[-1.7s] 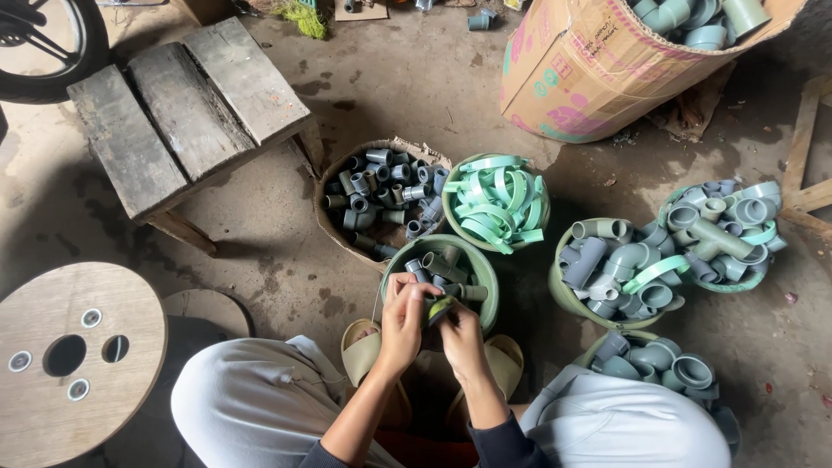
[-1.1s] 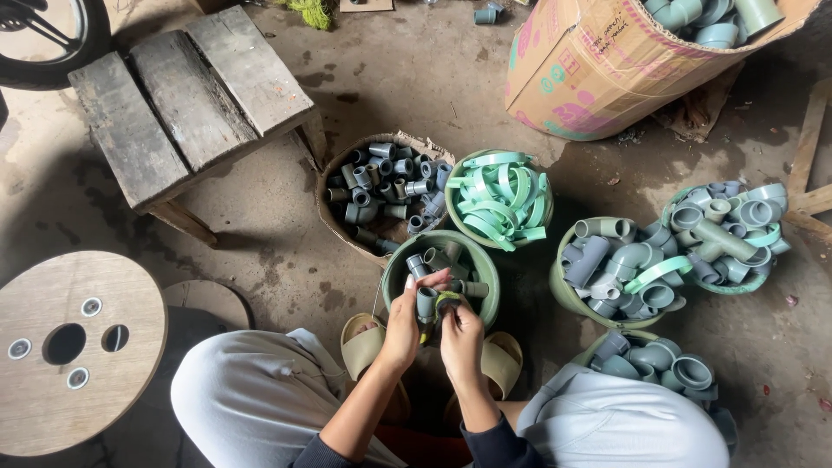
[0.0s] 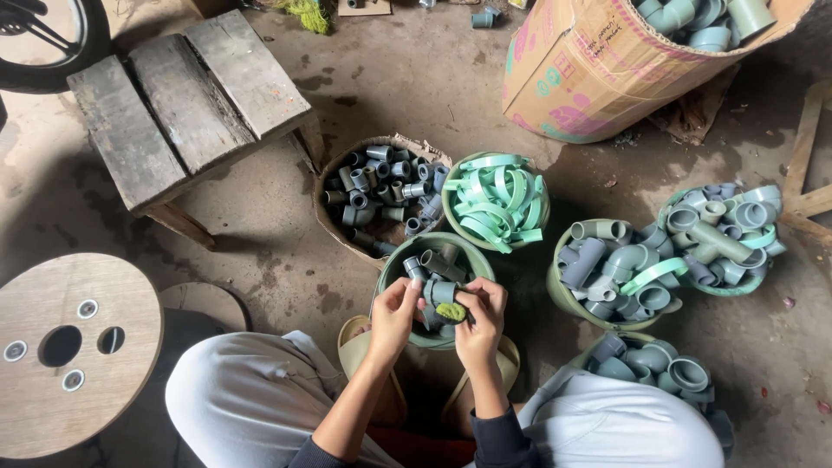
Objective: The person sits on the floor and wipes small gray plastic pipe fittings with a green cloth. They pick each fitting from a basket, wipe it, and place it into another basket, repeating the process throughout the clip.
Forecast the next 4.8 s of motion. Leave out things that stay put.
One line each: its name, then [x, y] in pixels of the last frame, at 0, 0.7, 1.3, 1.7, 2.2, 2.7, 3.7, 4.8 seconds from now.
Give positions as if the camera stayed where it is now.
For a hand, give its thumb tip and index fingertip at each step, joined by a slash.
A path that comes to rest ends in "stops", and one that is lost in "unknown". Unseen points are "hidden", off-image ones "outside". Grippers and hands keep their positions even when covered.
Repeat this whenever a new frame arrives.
green cloth: [451, 311] [459, 313] [474, 304] [454, 308] [477, 300] [451, 312] [453, 306] [462, 318]
gray pipe fitting: [439, 292] [448, 288] [457, 309] [440, 290] [459, 306] [442, 293] [448, 295] [453, 295]
left hand: [418, 280]/[427, 294] [424, 287]/[439, 276] [456, 313]/[458, 306] [404, 279]/[424, 276] [454, 313]/[464, 305] [418, 282]/[429, 294] [441, 302]/[434, 292] [449, 306]/[452, 302]
right hand: [458, 296]/[451, 298] [468, 295]/[468, 294] [475, 290]/[467, 306] [457, 299]/[455, 300] [482, 284]/[468, 297] [454, 300]/[451, 302] [453, 297]/[459, 298] [476, 285]/[472, 298]

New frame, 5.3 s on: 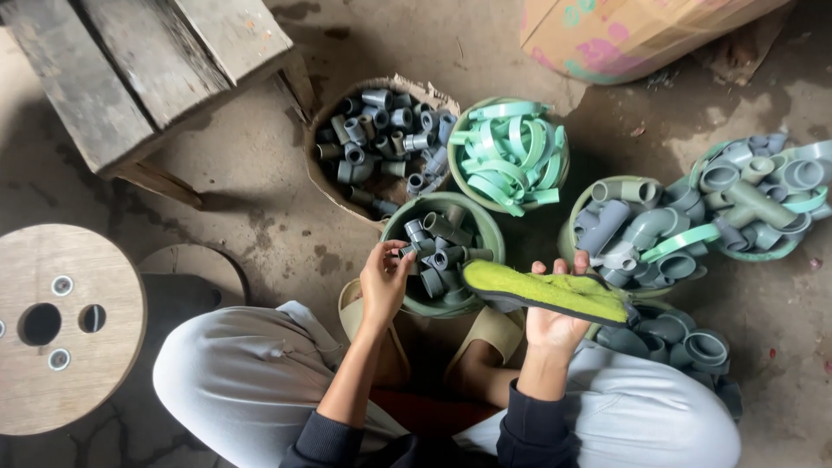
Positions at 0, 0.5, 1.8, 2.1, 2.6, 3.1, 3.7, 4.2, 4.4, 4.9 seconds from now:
green cloth: [546, 291] [518, 278] [514, 273] [471, 286] [480, 288] [462, 287] [466, 300] [475, 289] [468, 295] [476, 290]
gray pipe fitting: hidden hidden [453, 190] [461, 267] [467, 282] [460, 271] [458, 271] [463, 282] [469, 279] [472, 280]
left hand: [411, 254]/[402, 246] [396, 240]/[391, 237] [460, 202]/[447, 174] [465, 275]/[455, 248] [470, 302]/[475, 291] [444, 270]/[444, 260] [428, 264]/[435, 252] [458, 293]/[461, 281] [454, 292]/[459, 280] [458, 291]/[462, 273]
right hand: [597, 298]/[590, 285] [552, 274]/[538, 264] [527, 265]/[535, 253] [463, 280]/[484, 267] [486, 270]/[475, 263] [451, 285]/[468, 276] [470, 283]/[471, 289] [468, 285]/[474, 285] [477, 281]/[479, 282] [474, 286]/[485, 279]

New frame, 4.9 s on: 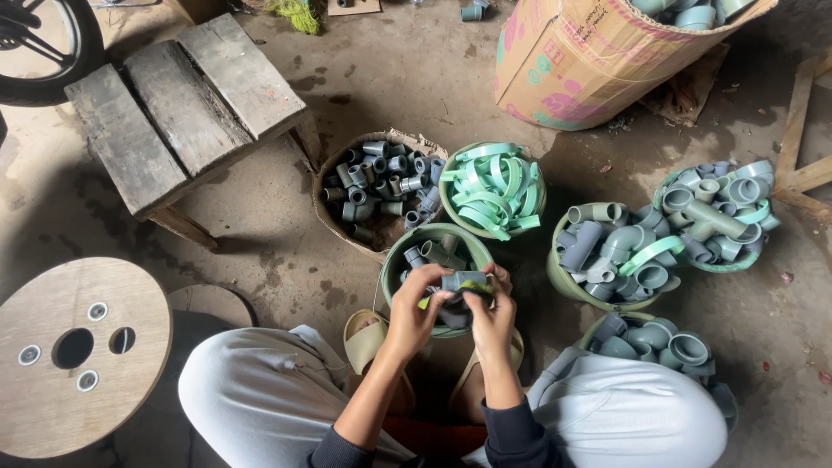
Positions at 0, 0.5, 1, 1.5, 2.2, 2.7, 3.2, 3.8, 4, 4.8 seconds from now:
green cloth: [465, 292] [454, 299] [477, 294] [461, 298] [452, 302] [457, 311] [438, 305] [442, 300] [455, 300] [464, 300]
gray pipe fitting: [460, 281] [445, 278] [463, 283] [455, 279] [444, 283] [435, 282] [420, 286] [427, 289] [440, 283] [442, 281]
left hand: [448, 288]/[450, 272] [420, 272]/[427, 261] [461, 297]/[473, 296] [434, 280]/[435, 275] [425, 277]/[431, 272] [419, 279]/[423, 260] [402, 271]/[416, 258] [403, 278]/[416, 256] [416, 271]/[433, 285] [410, 276]/[432, 264]
right hand: [464, 289]/[473, 283] [457, 289]/[461, 298] [485, 273]/[471, 283] [453, 291]/[461, 289] [452, 296]/[457, 300] [474, 279]/[464, 280] [436, 301]/[436, 283] [441, 290]/[444, 294] [457, 291]/[460, 289] [466, 294]/[468, 288]

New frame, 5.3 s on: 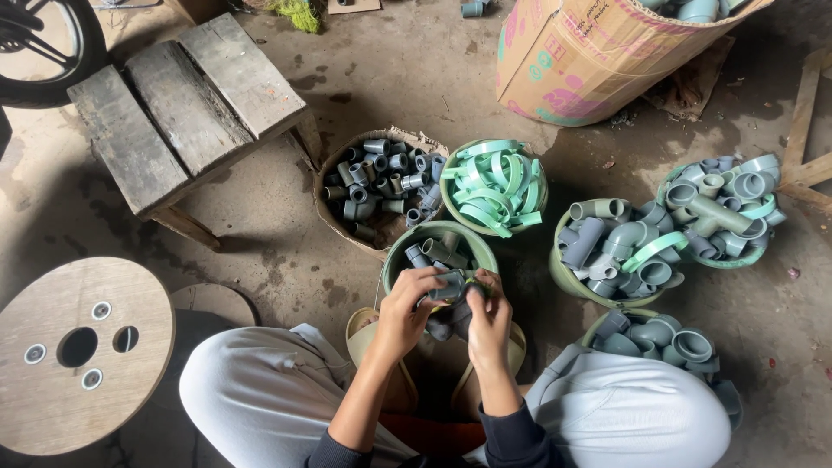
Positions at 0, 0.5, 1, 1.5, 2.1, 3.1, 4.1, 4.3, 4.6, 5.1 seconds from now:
green cloth: [465, 302] [451, 309] [461, 308] [466, 302] [462, 300] [468, 297] [464, 303] [470, 295] [457, 296] [423, 290]
gray pipe fitting: [447, 286] [437, 287] [453, 283] [443, 283] [441, 283] [445, 282] [446, 286] [433, 271] [449, 278] [418, 266]
left hand: [448, 298]/[447, 281] [413, 273]/[421, 269] [448, 292]/[451, 279] [434, 287]/[428, 271] [410, 275]/[434, 278] [434, 284]/[431, 268] [454, 298]/[450, 278] [425, 281]/[423, 268] [446, 293]/[438, 282] [405, 273]/[408, 247]
right hand: [470, 290]/[472, 287] [458, 301]/[453, 297] [478, 285]/[480, 286] [464, 292]/[468, 289] [469, 290]/[461, 294] [467, 287]/[469, 285] [471, 287]/[474, 274] [486, 279]/[484, 276] [452, 285]/[459, 275] [430, 297]/[422, 282]

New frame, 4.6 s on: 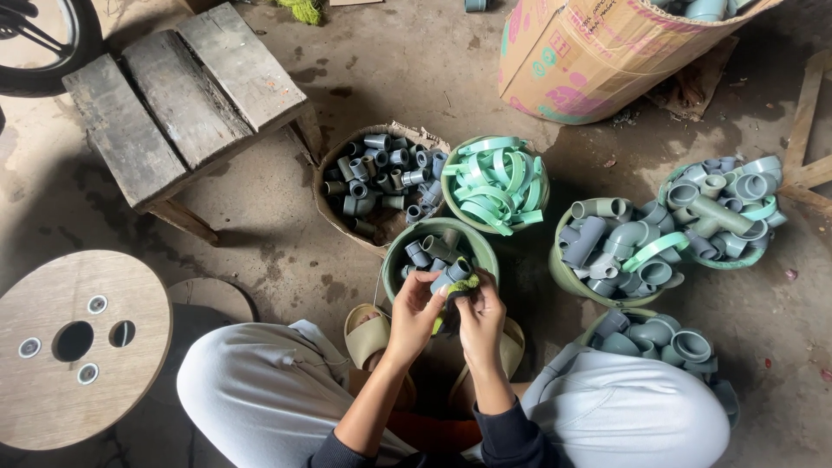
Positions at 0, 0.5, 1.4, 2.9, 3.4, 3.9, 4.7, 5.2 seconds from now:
green cloth: [458, 294] [424, 287] [445, 318] [450, 316] [473, 299] [496, 279] [475, 279] [483, 276]
gray pipe fitting: [450, 276] [419, 262] [439, 284] [437, 288] [421, 258] [404, 260] hidden hidden
dark gray pipe fitting: [413, 213] [413, 213] [413, 213] [413, 213] [413, 213] [413, 213] [403, 198] [439, 218]
left hand: [446, 290]/[438, 279] [406, 269]/[409, 243] [412, 276]/[428, 259] [428, 279]/[431, 273] [408, 267]/[405, 248] [404, 258]/[399, 251] [406, 197]/[398, 188] [423, 211]/[419, 199]
right hand: [453, 283]/[460, 273] [431, 294]/[423, 279] [454, 293]/[460, 288] [456, 296]/[446, 291] [480, 270]/[495, 269] [474, 262]/[483, 258] [470, 264]/[470, 257] [479, 268]/[485, 258]

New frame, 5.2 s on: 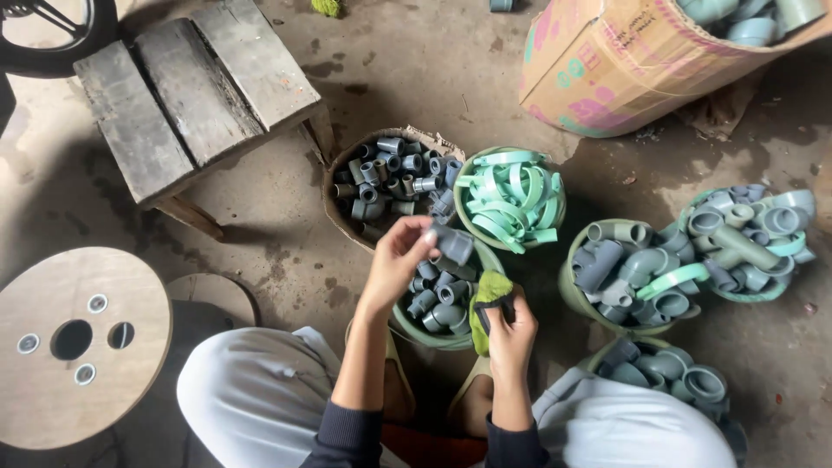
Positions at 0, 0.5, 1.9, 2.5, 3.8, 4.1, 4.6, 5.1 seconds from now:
green cloth: [491, 306] [464, 324] [469, 339] [473, 343] [460, 340] [454, 344] [451, 338] [443, 321]
dark gray pipe fitting: [450, 243] [455, 296] [460, 308] [458, 319] [451, 313] [449, 312] [409, 297] [428, 315]
left hand: [433, 236]/[430, 222] [443, 304]/[435, 281] [452, 325]/[454, 304] [459, 333]/[460, 304] [438, 321]/[443, 292] [450, 322]/[453, 290] [397, 287]/[419, 278] [400, 302]/[414, 281]
right hand: [488, 296]/[495, 286] [460, 315]/[472, 312] [475, 312]/[472, 312] [484, 314]/[474, 325] [462, 320]/[469, 313] [468, 306]/[459, 313] [453, 313]/[452, 309] [443, 316]/[444, 322]

